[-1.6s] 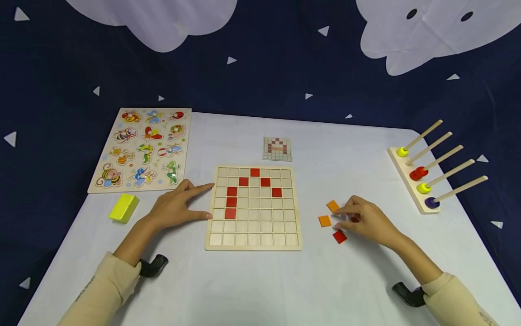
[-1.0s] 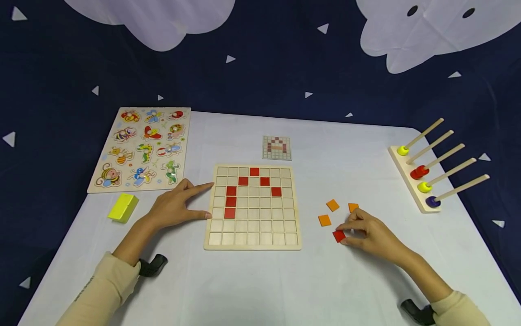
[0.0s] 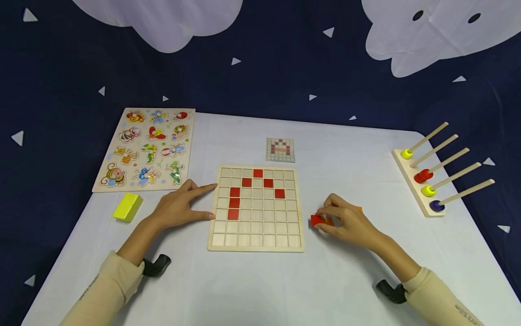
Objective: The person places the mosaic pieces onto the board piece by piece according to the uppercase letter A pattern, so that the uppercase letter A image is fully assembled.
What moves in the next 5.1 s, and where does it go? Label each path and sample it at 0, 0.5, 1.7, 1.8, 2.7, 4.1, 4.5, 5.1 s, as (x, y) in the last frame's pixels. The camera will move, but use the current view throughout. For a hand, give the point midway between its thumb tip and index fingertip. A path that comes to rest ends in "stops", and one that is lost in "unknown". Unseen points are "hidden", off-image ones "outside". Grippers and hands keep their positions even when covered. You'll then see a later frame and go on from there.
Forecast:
red square tile: (317, 220) (290, 207) (279, 205) stops
red square tile: (360, 222) (360, 222) (360, 222) (360, 222) (362, 224) (324, 221) (297, 217) (280, 215)
right hand: (319, 223) (291, 209) (281, 205) (286, 205) (360, 228) (324, 224) (298, 222) (280, 218)

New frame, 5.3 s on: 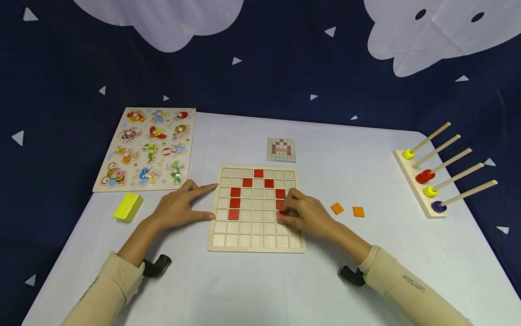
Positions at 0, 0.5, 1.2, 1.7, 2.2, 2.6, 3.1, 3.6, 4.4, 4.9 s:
orange square tile: (358, 212) (358, 212) (358, 212) (357, 213) (337, 208) (302, 204) (267, 205) (248, 204) stops
right hand: (281, 219) (300, 211) (361, 216) (358, 216) (340, 210) (303, 207) (268, 207) (248, 206) (269, 201) (328, 206)

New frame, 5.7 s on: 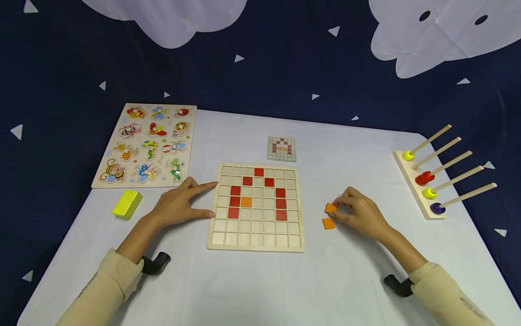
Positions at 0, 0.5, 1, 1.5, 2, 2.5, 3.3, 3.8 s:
orange square tile: (331, 208) (296, 203) (264, 201) (257, 203) stops
orange square tile: (328, 224) (328, 224) (328, 224) (328, 224) (328, 224) (328, 224) (320, 220) (282, 206)
right hand: (333, 212) (298, 206) (266, 203) (258, 205) (267, 203) (314, 217) (320, 224) (284, 209)

